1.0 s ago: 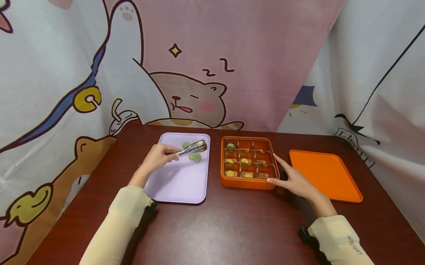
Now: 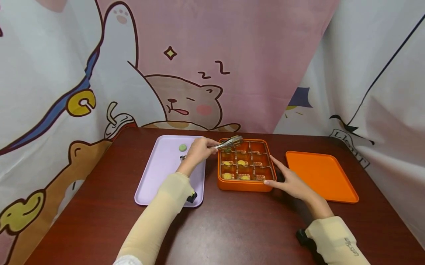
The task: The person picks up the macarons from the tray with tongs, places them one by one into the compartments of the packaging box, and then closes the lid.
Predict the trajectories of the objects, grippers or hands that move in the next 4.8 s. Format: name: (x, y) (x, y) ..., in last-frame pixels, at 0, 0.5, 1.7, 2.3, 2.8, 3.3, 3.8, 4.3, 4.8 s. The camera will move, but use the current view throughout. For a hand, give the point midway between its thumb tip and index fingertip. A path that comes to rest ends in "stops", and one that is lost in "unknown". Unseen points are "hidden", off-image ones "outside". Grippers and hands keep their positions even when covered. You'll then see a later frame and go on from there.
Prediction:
metal tongs: (222, 146) (222, 147) (177, 143) (168, 150) (168, 150) (181, 146) (209, 148) (237, 161) (240, 163)
yellow macaron: (236, 141) (241, 149) stops
green macaron: (183, 147) (183, 147) (183, 147) (183, 147) (182, 146) (197, 139) (225, 141) (255, 158) (259, 177)
left hand: (224, 148) (225, 148) (179, 145) (171, 153) (170, 153) (184, 147) (210, 150) (238, 163) (240, 166)

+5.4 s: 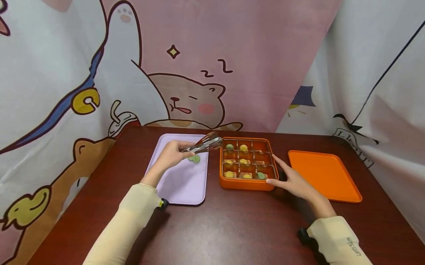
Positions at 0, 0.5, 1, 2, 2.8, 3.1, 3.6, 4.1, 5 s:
metal tongs: (198, 147) (182, 156) (181, 162) (222, 149) (236, 150) (221, 144) (186, 148) (175, 157) (186, 149)
green macaron: (196, 159) (196, 159) (197, 158) (239, 145) (261, 164) stops
green macaron: (191, 158) (191, 158) (191, 158) (191, 158) (191, 158) (191, 158) (191, 158) (191, 158) (202, 143)
left hand: (200, 150) (182, 159) (181, 164) (223, 151) (238, 152) (222, 147) (187, 150) (176, 158) (188, 151)

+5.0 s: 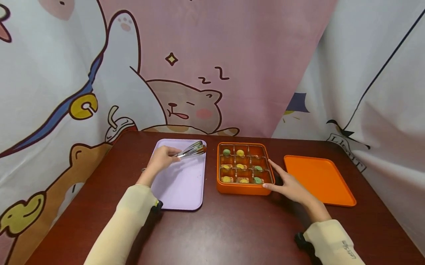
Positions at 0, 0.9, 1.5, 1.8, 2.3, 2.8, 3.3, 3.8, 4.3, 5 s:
metal tongs: (184, 153) (233, 148) (237, 148) (230, 146) (195, 141) (158, 151) (146, 165) (142, 170) stops
green macaron: (200, 147) (249, 144) (255, 158) stops
left hand: (185, 156) (235, 149) (240, 150) (232, 148) (198, 144) (160, 154) (149, 166) (153, 158) (216, 137) (312, 185)

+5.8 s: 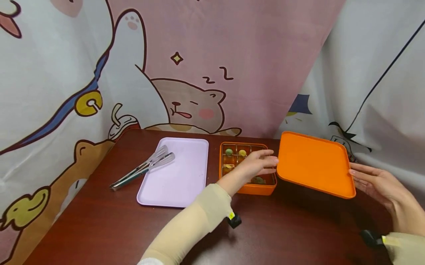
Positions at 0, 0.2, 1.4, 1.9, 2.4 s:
orange box lid: (315, 164) (296, 156) (247, 160) (247, 160) hidden
left hand: (282, 157) (265, 153) (227, 159) (228, 160) unknown

